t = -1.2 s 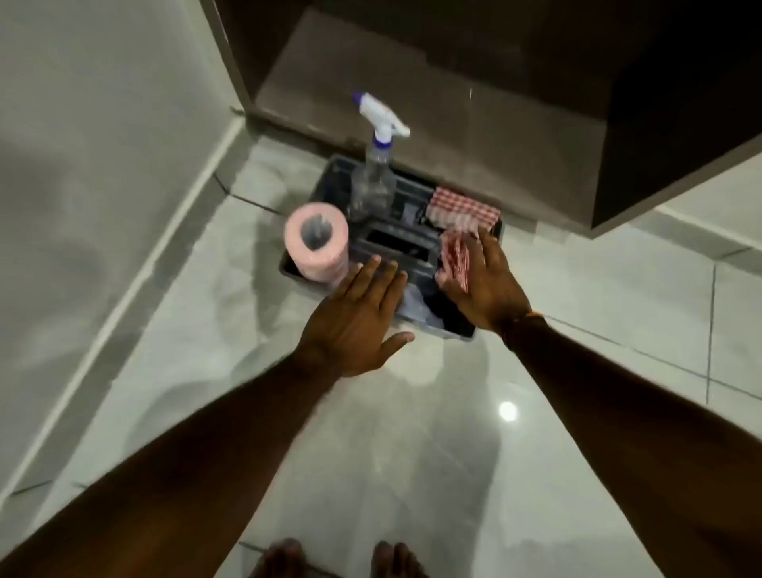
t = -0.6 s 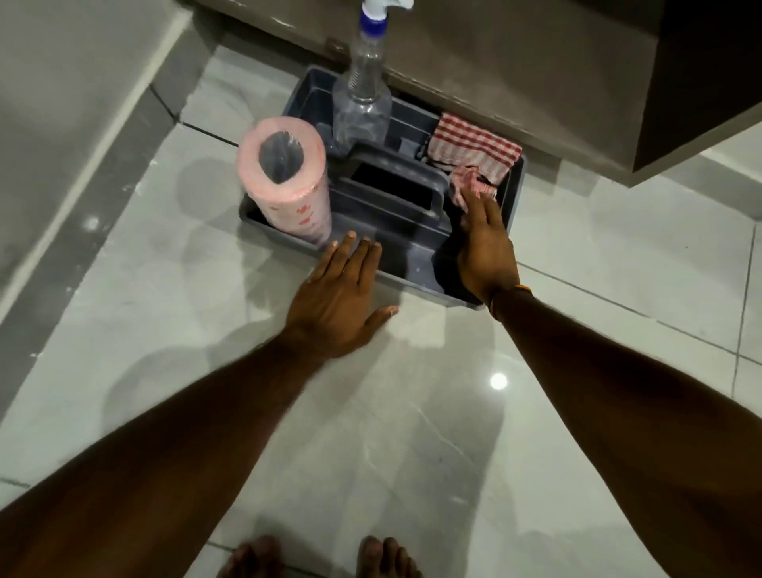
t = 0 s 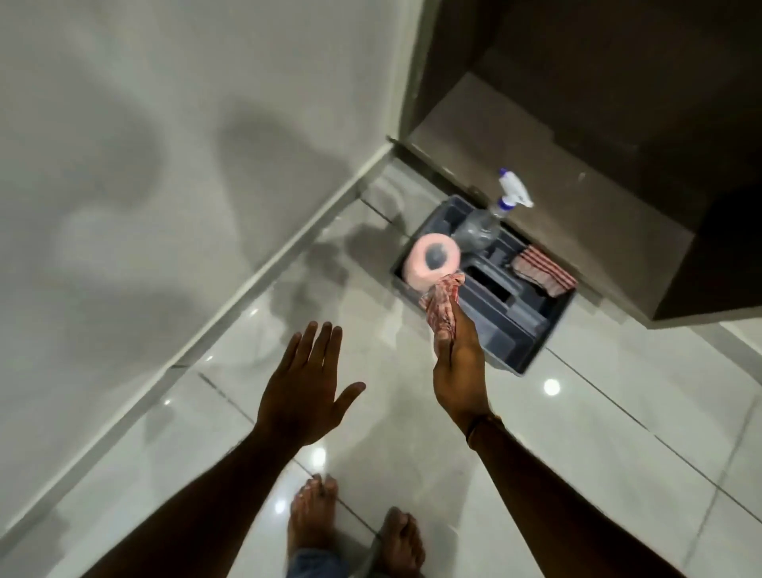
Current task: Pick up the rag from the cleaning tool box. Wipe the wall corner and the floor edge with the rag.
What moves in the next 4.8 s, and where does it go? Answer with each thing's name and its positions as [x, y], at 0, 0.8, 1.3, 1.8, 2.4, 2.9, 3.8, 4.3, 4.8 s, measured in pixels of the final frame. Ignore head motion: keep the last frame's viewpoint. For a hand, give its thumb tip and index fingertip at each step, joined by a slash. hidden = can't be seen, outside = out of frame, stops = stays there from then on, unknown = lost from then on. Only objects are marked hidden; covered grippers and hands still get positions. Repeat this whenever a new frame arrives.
crumpled red-and-white checkered rag: [442, 304] [299, 313] [365, 206] [308, 261] [242, 324] [231, 337] [366, 201] [276, 292] [228, 341]
left hand: [360, 380]/[330, 333] [278, 393]/[249, 367] [279, 391]/[250, 365] [279, 389]/[251, 364] [268, 404]/[242, 377] [258, 408]/[226, 380] [258, 403]/[223, 376] [259, 401]/[224, 374] [254, 411]/[218, 386]
right hand: [445, 331]/[449, 298] [300, 343]/[289, 323] [342, 216]/[355, 202] [296, 283]/[295, 265] [249, 348]/[229, 335] [227, 367]/[211, 350] [344, 222]/[351, 204] [261, 317]/[261, 297] [226, 362]/[209, 350]

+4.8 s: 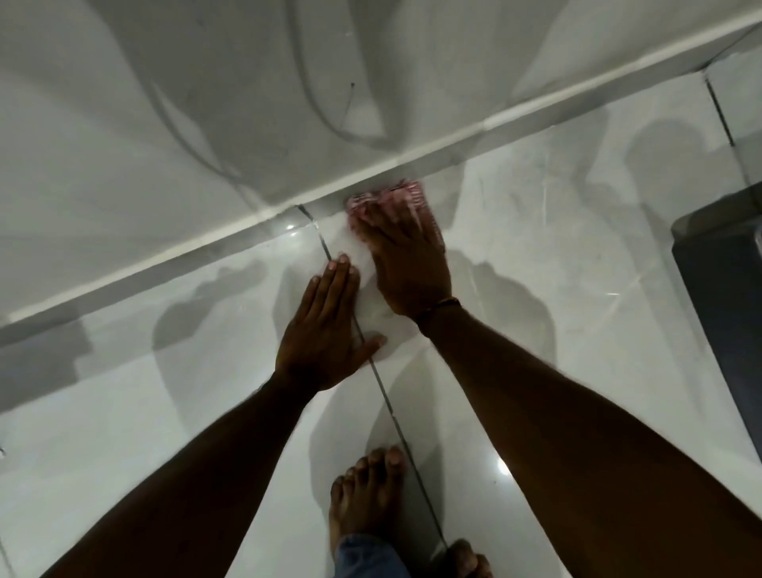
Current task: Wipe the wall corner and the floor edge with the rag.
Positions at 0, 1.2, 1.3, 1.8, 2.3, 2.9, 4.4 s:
crumpled red-and-white checkered rag: [394, 211] [719, 94] [720, 93] [445, 191] [385, 216] [719, 88] outside
left hand: [380, 333]/[347, 270] [390, 304]/[355, 242] [391, 303]/[356, 240] [386, 304]/[348, 241] [373, 308]/[334, 250] [373, 308]/[334, 248] [689, 477]/[694, 355]
right hand: [377, 241]/[361, 212] [686, 97]/[714, 65] [675, 94]/[704, 69] [409, 228]/[409, 190] [369, 257]/[352, 218] [672, 93]/[713, 61] outside

